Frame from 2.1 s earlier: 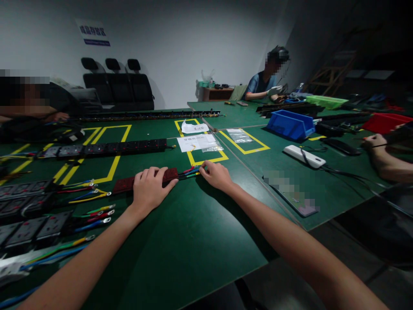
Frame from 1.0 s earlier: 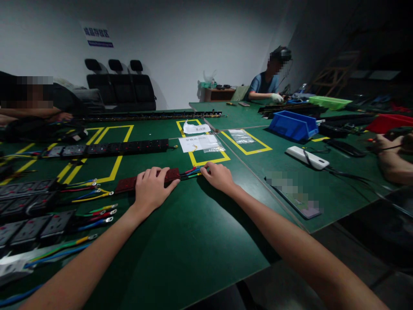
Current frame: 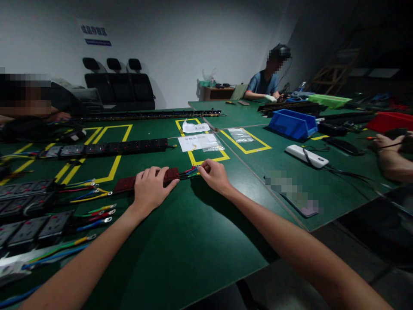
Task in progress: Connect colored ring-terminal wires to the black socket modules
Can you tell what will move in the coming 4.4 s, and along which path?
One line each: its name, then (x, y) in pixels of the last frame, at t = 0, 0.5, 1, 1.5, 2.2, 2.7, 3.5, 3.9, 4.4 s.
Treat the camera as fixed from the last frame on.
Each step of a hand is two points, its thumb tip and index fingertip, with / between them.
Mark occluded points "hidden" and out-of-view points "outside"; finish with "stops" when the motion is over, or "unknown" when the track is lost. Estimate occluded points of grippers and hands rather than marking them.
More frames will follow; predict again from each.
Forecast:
right hand: (200, 168)/(201, 171) (202, 167)/(202, 170) (201, 168)/(202, 170) (200, 166)/(202, 169) (199, 165)/(199, 168) (199, 165)/(200, 168) (202, 166)/(202, 168) (197, 168)/(193, 165) (204, 171)/(196, 163)

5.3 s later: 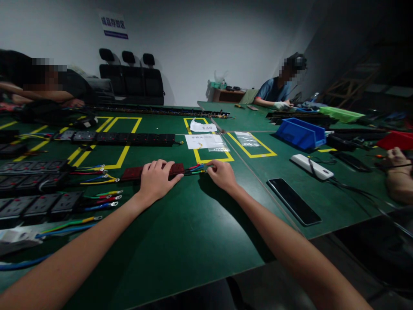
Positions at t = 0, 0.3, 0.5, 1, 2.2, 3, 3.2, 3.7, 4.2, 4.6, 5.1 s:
right hand: (210, 169)/(206, 166) (208, 169)/(199, 162) (204, 174)/(193, 162) (209, 171)/(205, 171) (209, 171)/(205, 171) (210, 168)/(206, 167) (208, 167)/(207, 167) (206, 169)/(205, 164) (208, 158)/(205, 163) (209, 157)/(206, 162) (211, 157)/(208, 161)

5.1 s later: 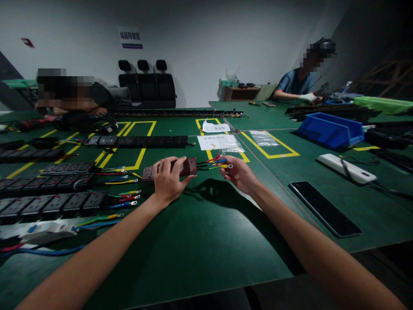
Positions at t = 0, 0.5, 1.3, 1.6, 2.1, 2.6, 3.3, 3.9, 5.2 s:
right hand: (225, 158)/(222, 162) (223, 159)/(224, 160) (226, 152)/(214, 163) (225, 152)/(211, 164) (225, 152)/(210, 163) (228, 151)/(214, 160) (227, 151)/(218, 162) (228, 154)/(225, 160) (219, 167)/(220, 166)

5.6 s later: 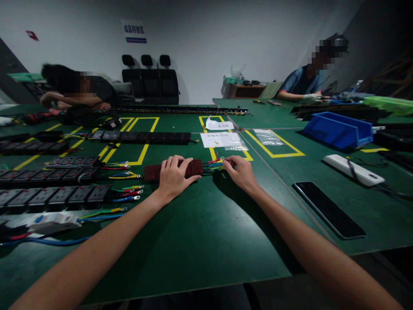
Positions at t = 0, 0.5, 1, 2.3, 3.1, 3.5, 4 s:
right hand: (224, 162)/(223, 164) (223, 163)/(221, 165) (230, 164)/(227, 166) (222, 168)/(221, 168) stops

